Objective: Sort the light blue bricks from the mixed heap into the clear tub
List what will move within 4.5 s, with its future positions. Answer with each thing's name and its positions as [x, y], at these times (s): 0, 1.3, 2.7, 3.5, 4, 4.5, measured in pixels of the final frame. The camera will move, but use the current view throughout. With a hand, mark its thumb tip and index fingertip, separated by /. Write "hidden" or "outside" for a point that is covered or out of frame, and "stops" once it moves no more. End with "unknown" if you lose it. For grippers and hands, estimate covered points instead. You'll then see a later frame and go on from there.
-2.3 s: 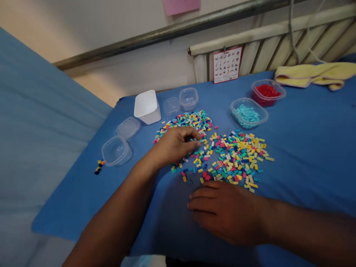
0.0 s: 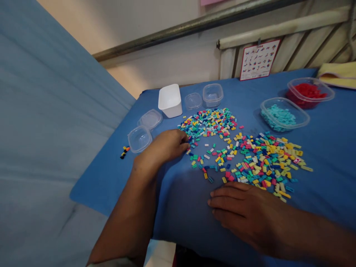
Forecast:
heap of mixed coloured bricks: [209, 123] [209, 123] [209, 123] [209, 123] [209, 123] [219, 119]
few light blue bricks: [188, 141] [192, 139] [195, 142] [284, 103] hidden hidden
left hand: [187, 146]/[187, 147] [188, 144]/[193, 143] [193, 145]/[197, 143] [277, 109]/[284, 108] [261, 102]/[265, 102] [217, 127]/[216, 115]
right hand: [224, 223]/[210, 216] [223, 222]/[210, 216] [222, 223]/[210, 216] [222, 219]/[217, 213] [222, 219]/[218, 215] [222, 223]/[213, 216]

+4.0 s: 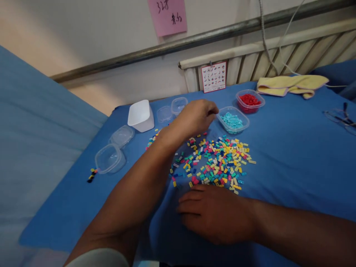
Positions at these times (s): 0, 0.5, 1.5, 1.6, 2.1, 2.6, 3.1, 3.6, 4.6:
heap of mixed coloured bricks: [186, 141] [181, 134] [174, 133] stops
left hand: [212, 116]/[217, 115] [184, 140]/[184, 128] [198, 150]/[191, 134] [199, 154]/[191, 135] [217, 178]/[213, 150] [195, 155]/[198, 144] [188, 149]/[191, 149] [182, 152]/[189, 144] [175, 142]/[177, 143]
right hand: [190, 228]/[188, 226] [190, 233]/[183, 228] [190, 232]/[184, 228] [191, 232]/[184, 229] [191, 230]/[183, 231] [191, 231]/[183, 230] [192, 231]/[183, 229] [192, 232]/[182, 229] [189, 231]/[183, 226]

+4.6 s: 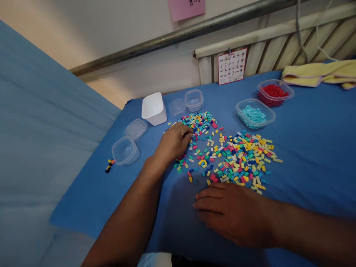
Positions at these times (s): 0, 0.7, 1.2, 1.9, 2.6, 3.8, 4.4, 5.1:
few light blue bricks: [191, 134] [192, 142] [189, 142] [261, 108] hidden hidden hidden hidden
left hand: [189, 134]/[191, 136] [188, 146]/[192, 146] [186, 145]/[184, 148] [258, 110]/[258, 113] [208, 112]/[210, 111] [203, 125]/[209, 124] [202, 125]/[207, 122] [210, 129]/[213, 127]
right hand: [207, 226]/[199, 220] [208, 226]/[200, 221] [209, 226]/[201, 221] [208, 222]/[208, 219] [208, 224]/[203, 222] stops

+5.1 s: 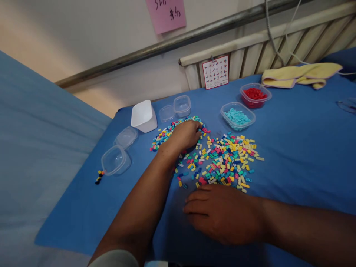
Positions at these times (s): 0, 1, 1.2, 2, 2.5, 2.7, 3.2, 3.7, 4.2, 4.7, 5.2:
few light blue bricks: [200, 129] [199, 125] [199, 125] [216, 121] [230, 112] hidden hidden hidden hidden hidden hidden
light blue brick: hidden hidden hidden hidden hidden hidden hidden [198, 128] [205, 125] [221, 113] hidden
left hand: [199, 133]/[202, 131] [198, 130]/[203, 128] [196, 128]/[202, 126] [215, 125]/[215, 125] [226, 115]/[230, 116] [202, 126]/[204, 126] [195, 136]/[198, 139] [196, 133]/[199, 132] [203, 127]/[204, 128] [217, 117]/[221, 116] [200, 113]/[203, 111]

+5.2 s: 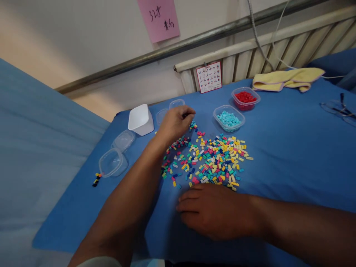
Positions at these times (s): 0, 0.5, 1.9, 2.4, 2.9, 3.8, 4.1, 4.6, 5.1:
heap of mixed coloured bricks: [181, 141] [177, 136] [172, 136] stops
left hand: [193, 116]/[196, 115] [166, 138]/[163, 131] [195, 154]/[189, 138] [189, 149]/[188, 138] [190, 148]/[192, 148] [191, 154]/[195, 151] [191, 154]/[194, 153] [191, 154]/[191, 157] [192, 154]/[190, 157]

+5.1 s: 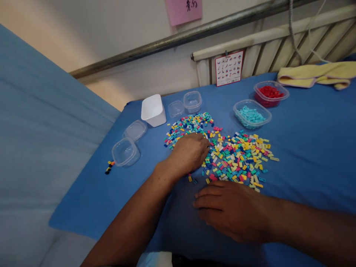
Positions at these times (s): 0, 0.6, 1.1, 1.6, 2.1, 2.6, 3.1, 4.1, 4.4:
few light blue bricks: hidden hidden [210, 142] [209, 141] [219, 138] [259, 113] hidden hidden hidden
left hand: [209, 148]/[205, 150] [204, 145]/[208, 139] [209, 146]/[209, 145] [208, 145]/[209, 145] [217, 142]/[219, 141] [252, 116]/[257, 112] [197, 123]/[199, 124] [191, 146]/[196, 142] [192, 146]/[196, 142]

